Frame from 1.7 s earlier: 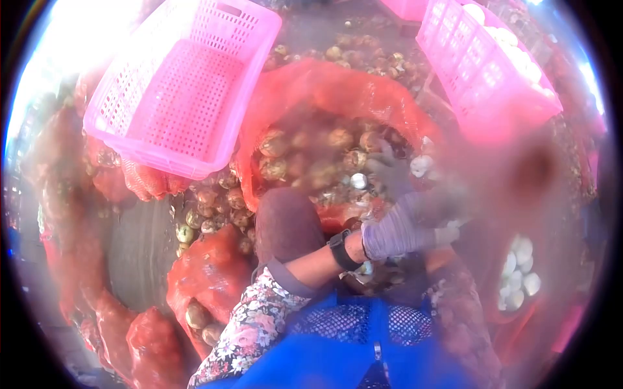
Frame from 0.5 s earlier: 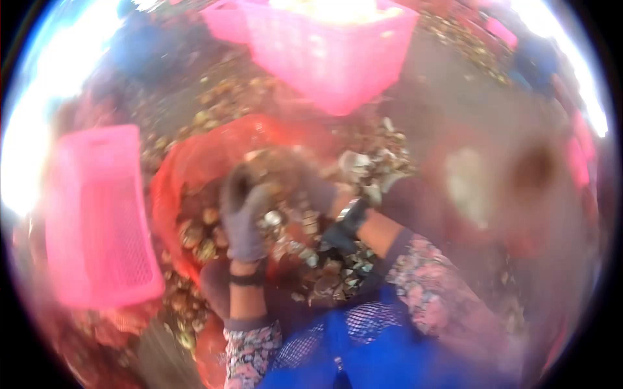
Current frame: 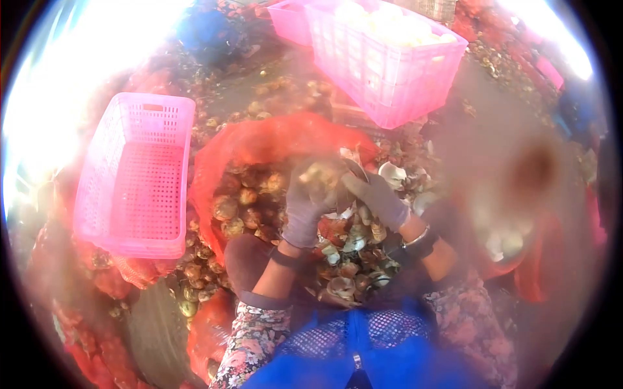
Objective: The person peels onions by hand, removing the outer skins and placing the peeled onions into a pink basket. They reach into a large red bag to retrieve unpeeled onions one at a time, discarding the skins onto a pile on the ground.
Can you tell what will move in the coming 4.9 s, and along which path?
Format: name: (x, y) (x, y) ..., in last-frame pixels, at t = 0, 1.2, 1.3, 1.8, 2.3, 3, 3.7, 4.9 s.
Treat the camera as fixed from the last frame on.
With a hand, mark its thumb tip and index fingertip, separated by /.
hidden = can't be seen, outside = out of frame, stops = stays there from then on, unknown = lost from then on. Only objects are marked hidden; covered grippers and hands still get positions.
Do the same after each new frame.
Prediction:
small curved knife: (355, 169) (373, 163) (375, 163) (360, 167) (342, 185) (355, 188) (350, 192) (347, 176)
large yellowish onion: (321, 181) (337, 173) (343, 169) (314, 184) (312, 181) (313, 181) (318, 185) (327, 201)
left hand: (338, 191)/(314, 159) (337, 194)/(321, 155) (343, 197)/(318, 152) (308, 187)/(317, 160) (316, 184)/(324, 166) (329, 190)/(312, 158) (337, 194)/(304, 165) (299, 191)/(335, 179)
right hand: (347, 178)/(344, 163) (358, 169)/(352, 174) (365, 164)/(358, 181) (362, 167)/(351, 178) (349, 194)/(342, 158) (355, 194)/(341, 171) (352, 198)/(343, 179) (357, 197)/(348, 177)

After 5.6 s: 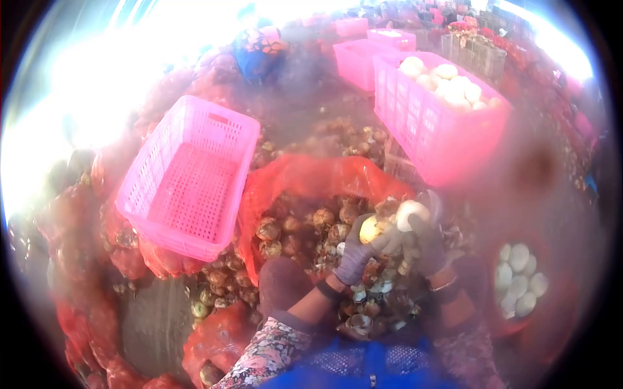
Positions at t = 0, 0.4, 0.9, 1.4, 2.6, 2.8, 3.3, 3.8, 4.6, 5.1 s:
small curved knife: (435, 206) (419, 224) (396, 246) (397, 235) (387, 237) (387, 238) hidden hidden (407, 214) (421, 211)
large yellowish onion: (376, 231) (377, 232) (369, 229) (372, 223) (369, 226) (371, 229) (374, 231) (378, 236) (383, 234) (387, 237)
left hand: (381, 233)/(380, 217) (364, 224)/(388, 216) (367, 226)/(374, 210) (387, 239)/(370, 201) (383, 236)/(364, 210) (385, 237)/(368, 212) (386, 239)/(374, 213) (379, 243)/(394, 221) (379, 234)/(397, 221) (379, 232)/(393, 222)
right hand: (407, 220)/(407, 211) (442, 199)/(434, 212) (405, 218)/(387, 218) (392, 239)/(396, 210) (388, 244)/(387, 211) (389, 237)/(385, 207) (390, 230)/(378, 209) (392, 244)/(382, 227) (403, 233)/(399, 205) (400, 236)/(400, 208)

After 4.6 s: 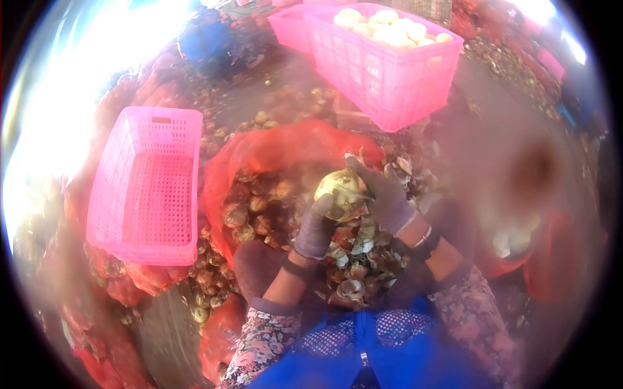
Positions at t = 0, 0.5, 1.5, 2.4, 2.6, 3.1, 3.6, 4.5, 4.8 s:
small curved knife: (364, 167) (378, 161) (409, 149) (428, 154) (419, 161) (396, 180) (372, 199) (355, 227) (359, 211)
large yellowish onion: (342, 194) (346, 197) (374, 287) hidden hidden hidden (354, 205) (345, 210) (349, 210)
left hand: (328, 197)/(350, 178) (330, 195)/(348, 180) (357, 202)/(356, 182) (379, 302)/(387, 298) (385, 313)/(387, 310) (392, 285)/(394, 274) (334, 198)/(349, 189) (357, 223)/(338, 207) (365, 225)/(346, 209)
right hand: (364, 188)/(351, 160) (357, 194)/(350, 163) (382, 171)/(381, 150) (402, 169)/(402, 160) (406, 174)/(402, 162) (412, 173)/(406, 167) (359, 217)/(363, 176) (364, 227)/(359, 192) (369, 216)/(360, 188)

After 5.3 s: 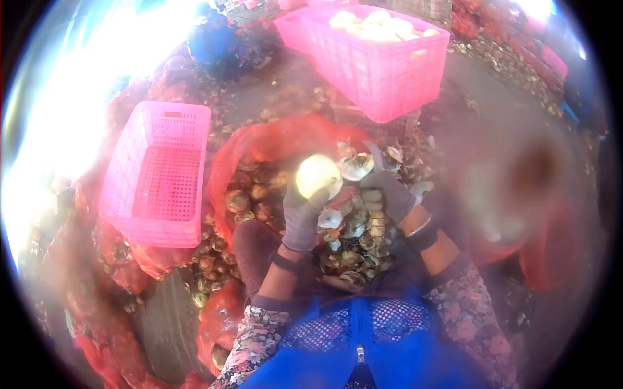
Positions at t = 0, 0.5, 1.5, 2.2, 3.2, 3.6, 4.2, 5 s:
small curved knife: (376, 160) (364, 163) hidden (335, 204) hidden hidden (325, 164) (329, 178)
large yellowish onion: (318, 178) (338, 172) (319, 145) (478, 202) hidden hidden hidden hidden
left hand: (326, 191)/(314, 165) (350, 188)/(332, 157) (325, 149)/(335, 138) (273, 144)/(280, 134) (233, 169)/(243, 159) (284, 165)/(290, 160) (313, 176)/(290, 147) (311, 177)/(288, 155)
right hand: (363, 174)/(355, 164) (361, 162)/(346, 163) (363, 201)/(363, 194) (349, 220)/(338, 204) (301, 193)/(307, 184) (292, 192)/(301, 186) (317, 147)/(302, 166) (331, 193)/(324, 176)

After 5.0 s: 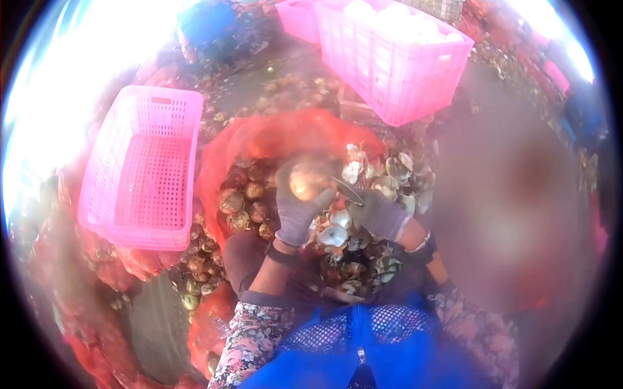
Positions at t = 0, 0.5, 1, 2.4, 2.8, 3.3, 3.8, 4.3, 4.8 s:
small curved knife: (348, 191) (352, 196) hidden hidden (360, 178) (358, 194) (358, 194) hidden hidden
orange-brown onion: (311, 180) (323, 191) (342, 205) (328, 185) (331, 180) (328, 188) (334, 193) (339, 205) (345, 201)
left hand: (331, 192)/(302, 161) (316, 182)/(327, 177) (317, 188)/(344, 184) (297, 179)/(332, 169) (321, 181)/(325, 160) (349, 203)/(315, 165) (348, 204)/(328, 173) (329, 201)/(349, 186) (339, 204)/(346, 179)
right hand: (350, 208)/(340, 187) (354, 196)/(339, 176) (353, 183)/(332, 165) (407, 146)/(389, 150) (359, 184)/(343, 189) (352, 203)/(348, 174) (338, 195)/(335, 172) (344, 203)/(330, 180) (358, 193)/(354, 173)

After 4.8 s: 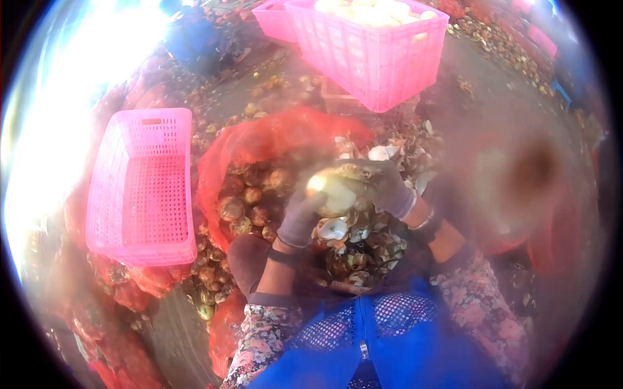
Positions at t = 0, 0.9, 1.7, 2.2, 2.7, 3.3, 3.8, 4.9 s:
small curved knife: hidden (337, 197) hidden hidden hidden hidden hidden (354, 154)
orange-brown onion: (332, 194) (325, 186) (337, 188) (339, 184) (334, 187) (328, 178) (327, 180) (336, 186)
left hand: (324, 196)/(332, 172) (340, 194)/(320, 172) (347, 203)/(325, 171) (348, 200)/(329, 171) (348, 198)/(322, 167) (341, 188)/(315, 162) (330, 184)/(317, 166) (346, 197)/(328, 171)
right hand: (344, 183)/(337, 164) (348, 193)/(335, 164) (348, 188)/(340, 178) (359, 190)/(354, 182) (355, 164)/(350, 163) (349, 177)/(342, 169) (377, 151)/(374, 146) (357, 176)/(342, 149)

